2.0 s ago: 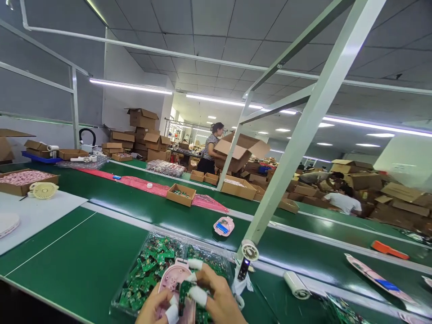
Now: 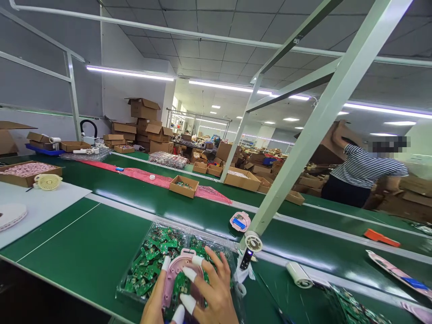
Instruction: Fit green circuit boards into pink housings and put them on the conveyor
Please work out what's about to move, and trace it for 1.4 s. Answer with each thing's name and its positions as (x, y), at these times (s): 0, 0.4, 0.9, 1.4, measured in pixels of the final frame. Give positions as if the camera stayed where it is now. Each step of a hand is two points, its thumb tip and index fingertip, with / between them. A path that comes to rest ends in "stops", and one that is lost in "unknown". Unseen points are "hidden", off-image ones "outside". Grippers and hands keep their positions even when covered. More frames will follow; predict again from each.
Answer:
small green circuit board: (181, 284) (180, 283) (180, 284) (176, 294)
left hand: (174, 306)/(168, 265) (171, 305)/(167, 266) (176, 306)/(173, 269) (179, 292)/(182, 278)
right hand: (194, 287)/(188, 276) (191, 285)/(185, 271) (196, 286)/(184, 267) (190, 292)/(180, 278)

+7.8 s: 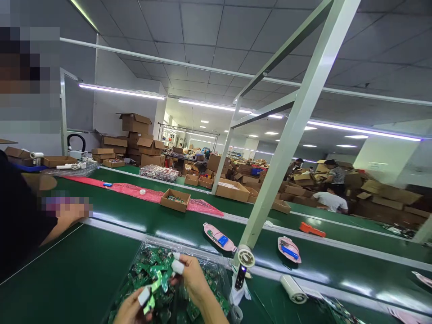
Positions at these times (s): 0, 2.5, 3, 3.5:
panel of green circuit boards: (161, 282) (187, 317) (173, 305) (163, 293)
right hand: (169, 257)/(165, 261) (202, 305)/(199, 302) (186, 292)/(184, 294) (171, 281)/(170, 278)

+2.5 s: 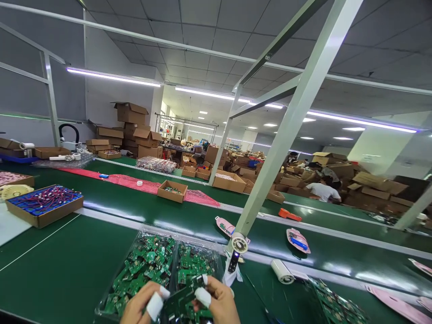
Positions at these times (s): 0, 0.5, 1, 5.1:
panel of green circuit boards: (181, 302) (167, 291) (157, 280) hidden
right hand: (195, 290)/(193, 287) (180, 279)/(178, 280) (166, 269)/(165, 266) (165, 252)/(168, 253)

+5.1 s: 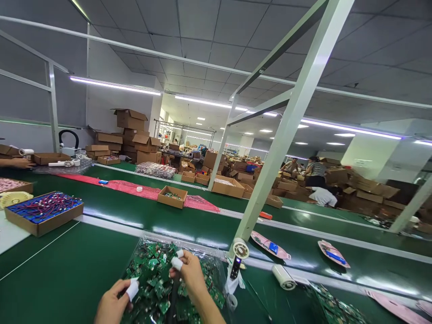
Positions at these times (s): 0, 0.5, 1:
right hand: (168, 258)/(172, 260) (199, 289)/(184, 281) (198, 256)/(193, 264)

